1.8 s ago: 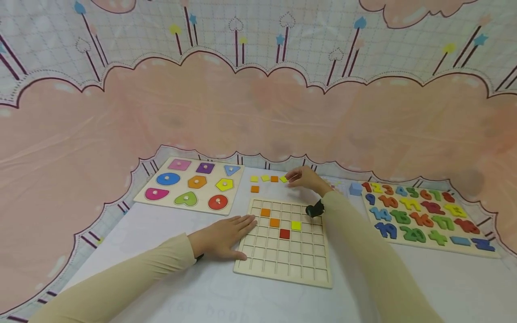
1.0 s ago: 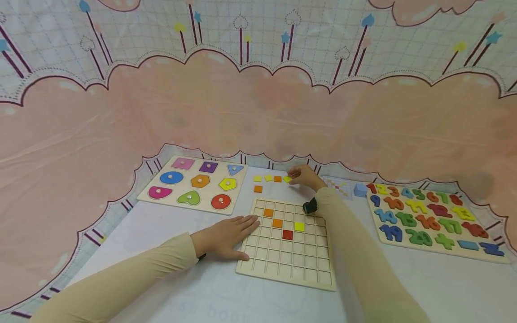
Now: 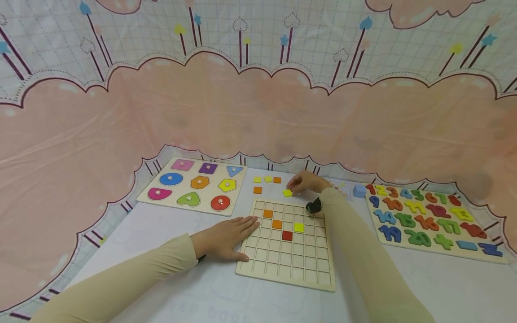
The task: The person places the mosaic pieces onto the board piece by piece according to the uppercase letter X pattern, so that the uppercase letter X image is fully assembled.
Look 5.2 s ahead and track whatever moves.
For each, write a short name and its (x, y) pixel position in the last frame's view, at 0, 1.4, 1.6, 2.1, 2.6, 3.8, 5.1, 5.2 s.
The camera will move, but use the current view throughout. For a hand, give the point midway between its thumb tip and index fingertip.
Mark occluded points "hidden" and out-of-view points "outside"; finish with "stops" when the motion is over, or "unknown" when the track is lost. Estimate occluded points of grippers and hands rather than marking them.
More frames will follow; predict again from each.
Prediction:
yellow square mosaic tile: (288, 193) (287, 192) (286, 192) (288, 196) (295, 208) (311, 216) stops
right hand: (284, 192) (283, 192) (282, 192) (285, 196) (291, 209) (308, 217) stops

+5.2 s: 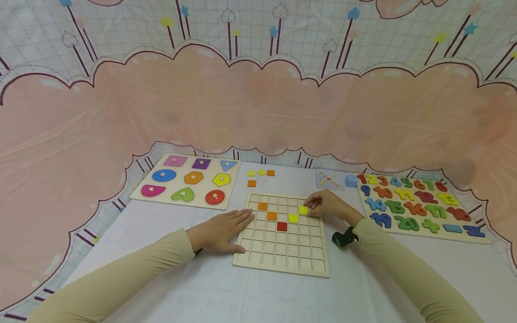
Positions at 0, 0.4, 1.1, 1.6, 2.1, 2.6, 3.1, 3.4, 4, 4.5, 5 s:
orange square mosaic tile: (271, 173) (271, 173) (271, 173) (271, 173) (270, 173) (269, 177) (270, 182) (271, 183) (277, 184) (288, 191) (292, 212)
right hand: (300, 211) (299, 209) (279, 182) (271, 174) (267, 173) (266, 177) (264, 182) (265, 183) (272, 185) (284, 192) (288, 214)

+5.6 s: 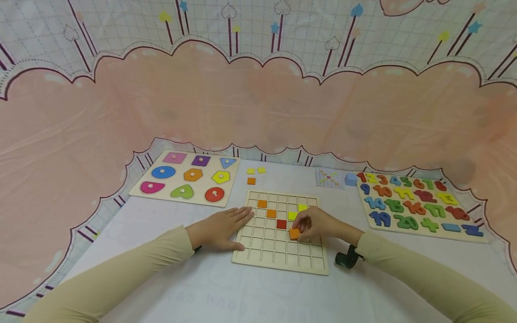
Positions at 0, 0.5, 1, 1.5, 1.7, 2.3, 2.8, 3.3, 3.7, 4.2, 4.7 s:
orange square mosaic tile: (251, 181) (251, 181) (251, 181) (251, 181) (251, 181) (251, 181) (251, 181) (254, 183) (264, 182) stops
right hand: (290, 235) (290, 236) (289, 235) (285, 205) (278, 193) (254, 179) (245, 181) (249, 183) (259, 183) stops

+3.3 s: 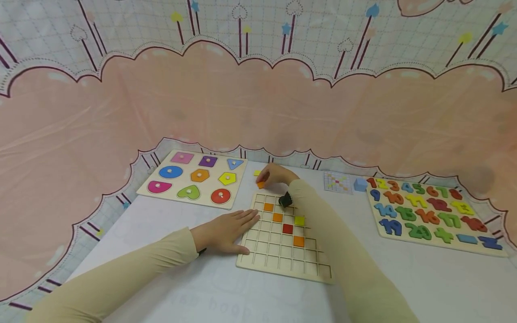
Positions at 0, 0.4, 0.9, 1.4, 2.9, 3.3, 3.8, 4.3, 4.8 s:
orange square mosaic tile: (261, 185) (271, 185) (272, 185) (272, 184) (288, 196) (295, 218) (311, 239) (313, 251) (312, 253)
right hand: (256, 185) (266, 185) (267, 185) (267, 184) (283, 198) (291, 219) (306, 242) (308, 254) (308, 254)

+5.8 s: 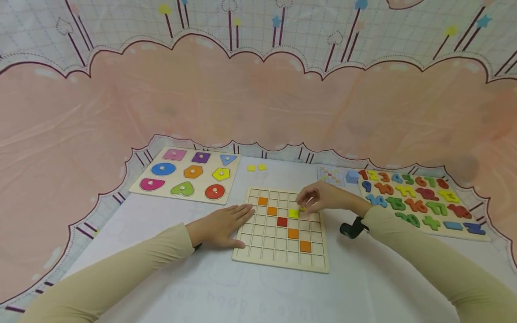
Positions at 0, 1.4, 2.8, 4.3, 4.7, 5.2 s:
yellow square mosaic tile: (263, 168) (262, 167) (264, 176) (266, 185) (270, 202) (272, 224)
right hand: (294, 208) (259, 165) (259, 177) (262, 188) (267, 205) (270, 226)

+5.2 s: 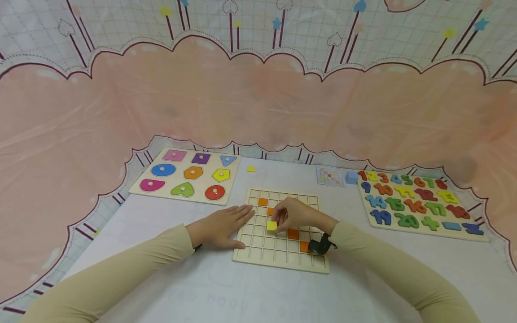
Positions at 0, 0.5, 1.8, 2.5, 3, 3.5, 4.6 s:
right hand: (269, 228) (267, 232) (266, 192) (252, 168) (247, 166) (246, 172) (249, 176)

